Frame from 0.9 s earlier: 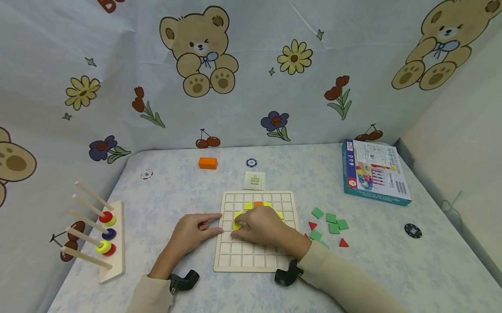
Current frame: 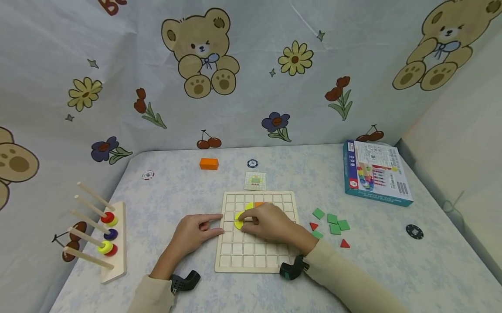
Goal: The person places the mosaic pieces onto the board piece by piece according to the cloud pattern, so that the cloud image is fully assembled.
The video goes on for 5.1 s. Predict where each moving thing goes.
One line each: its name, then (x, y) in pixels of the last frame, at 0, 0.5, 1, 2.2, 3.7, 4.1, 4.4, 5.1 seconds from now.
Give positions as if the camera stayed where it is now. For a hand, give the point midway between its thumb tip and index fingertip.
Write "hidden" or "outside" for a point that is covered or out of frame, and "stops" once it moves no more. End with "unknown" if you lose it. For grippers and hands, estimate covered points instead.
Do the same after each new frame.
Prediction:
green square tile: (318, 213) (318, 213) (318, 213) (314, 212) (252, 216) stops
right hand: (243, 226) (285, 209) (320, 213) (319, 215) (256, 217) (253, 217) (253, 218) (310, 211)

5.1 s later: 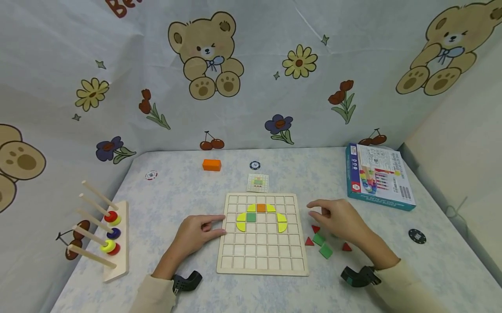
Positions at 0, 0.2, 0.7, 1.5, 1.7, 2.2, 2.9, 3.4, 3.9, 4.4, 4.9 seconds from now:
green square tile: (334, 221) (335, 221) (335, 221) (336, 220) (337, 220) (332, 216) (274, 222) (262, 217) stops
right hand: (312, 213) (332, 218) (337, 225) (336, 221) (338, 222) (333, 219) (274, 224) (261, 219) (262, 219) (280, 209) (343, 226)

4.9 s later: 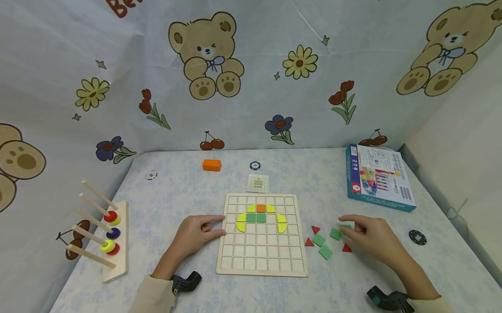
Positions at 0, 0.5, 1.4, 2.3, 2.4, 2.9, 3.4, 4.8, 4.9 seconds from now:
green square tile: (345, 227) (347, 229) (321, 226) (272, 219) stops
green square tile: (335, 234) (335, 234) (335, 234) (335, 234) (335, 234) (335, 234) hidden (330, 232) (325, 232)
right hand: (343, 227) (353, 232) (325, 229) (276, 221) (275, 220) (278, 217) (316, 225) (334, 235) (330, 236)

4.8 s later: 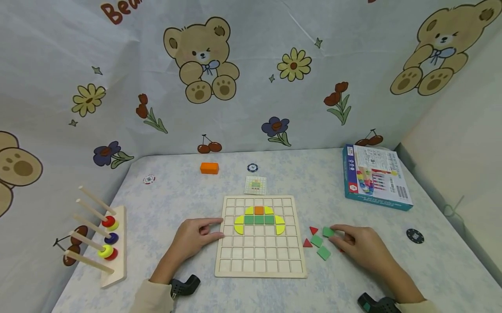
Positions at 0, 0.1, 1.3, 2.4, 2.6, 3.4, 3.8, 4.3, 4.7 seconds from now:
green square tile: (328, 232) (322, 232) (269, 229) stops
green square tile: (316, 241) (316, 241) (316, 241) (316, 241) (316, 241) (317, 238) (307, 242) (276, 236) (263, 229)
right hand: (332, 235) (328, 237) (274, 232) (326, 239) (325, 240) (323, 243) (311, 246) (280, 239) (267, 233)

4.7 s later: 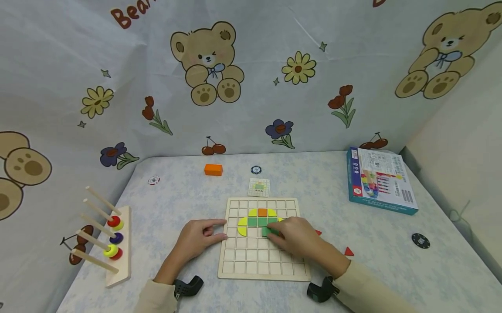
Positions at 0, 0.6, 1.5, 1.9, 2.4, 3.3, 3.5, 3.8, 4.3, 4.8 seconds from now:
green square tile: (327, 256) (327, 256) (327, 256) (327, 255) (328, 257) (299, 249) (286, 250) (270, 241) (255, 229) (253, 231)
right hand: (270, 235) (266, 234) (323, 253) (328, 257) (330, 260) (301, 254) (289, 252) (272, 245) (257, 233) (255, 235)

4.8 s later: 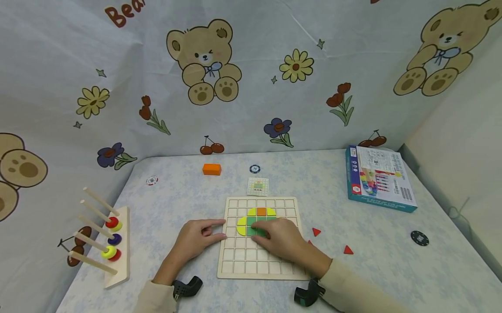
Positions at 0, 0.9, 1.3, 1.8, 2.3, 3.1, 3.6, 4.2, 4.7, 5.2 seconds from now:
red triangle tile: (310, 243) (310, 243) (309, 245) (309, 246) (302, 236) (253, 243) stops
right hand: (254, 235) (313, 248) (311, 249) (311, 249) (304, 240) (255, 245) (252, 244) (316, 229) (320, 231) (317, 234)

